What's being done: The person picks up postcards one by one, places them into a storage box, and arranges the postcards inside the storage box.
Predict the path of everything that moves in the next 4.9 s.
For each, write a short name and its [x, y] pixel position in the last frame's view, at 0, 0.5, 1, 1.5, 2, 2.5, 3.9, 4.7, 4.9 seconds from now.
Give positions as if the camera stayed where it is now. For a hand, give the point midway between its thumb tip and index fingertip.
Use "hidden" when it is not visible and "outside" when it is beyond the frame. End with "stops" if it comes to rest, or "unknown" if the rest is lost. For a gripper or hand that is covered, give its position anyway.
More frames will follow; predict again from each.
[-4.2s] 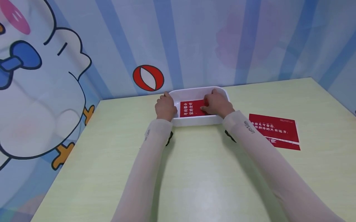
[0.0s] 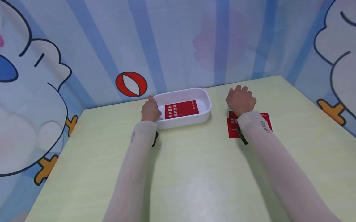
red postcard with two long white text lines: [238, 121] [238, 121] [238, 121] [247, 122] [247, 122] [247, 119] [246, 112] [243, 108] hidden
right hand: [230, 95] [235, 101] [231, 108] [231, 113] [232, 116] [231, 115] [234, 103] [233, 99] unknown

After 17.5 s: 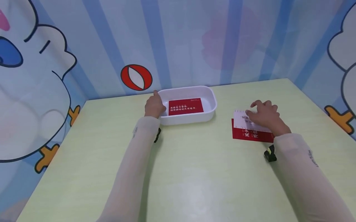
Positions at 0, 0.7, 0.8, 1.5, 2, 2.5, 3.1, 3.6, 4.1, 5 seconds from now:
pale pink postcard: [254, 121] [255, 121] [255, 121] [255, 121] [255, 121] [250, 116] [249, 111] [247, 108] [239, 106] [238, 104]
red postcard with large white characters: [254, 134] [254, 134] [254, 134] [254, 134] [254, 134] [247, 127] [245, 123] [244, 121] [241, 115] [241, 115]
right hand: [244, 109] [249, 112] [249, 112] [248, 115] [244, 119] [241, 114] [241, 109] [239, 106] [235, 104] [234, 98]

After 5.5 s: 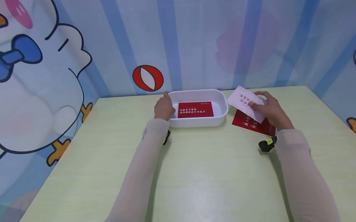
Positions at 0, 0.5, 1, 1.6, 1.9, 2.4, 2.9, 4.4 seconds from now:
pale pink postcard: [248, 104] [245, 100] [235, 99] [225, 98] [218, 97] [210, 99] [201, 99] [195, 106]
right hand: [246, 99] [247, 95] [239, 95] [230, 94] [224, 93] [216, 94] [207, 94] [200, 99]

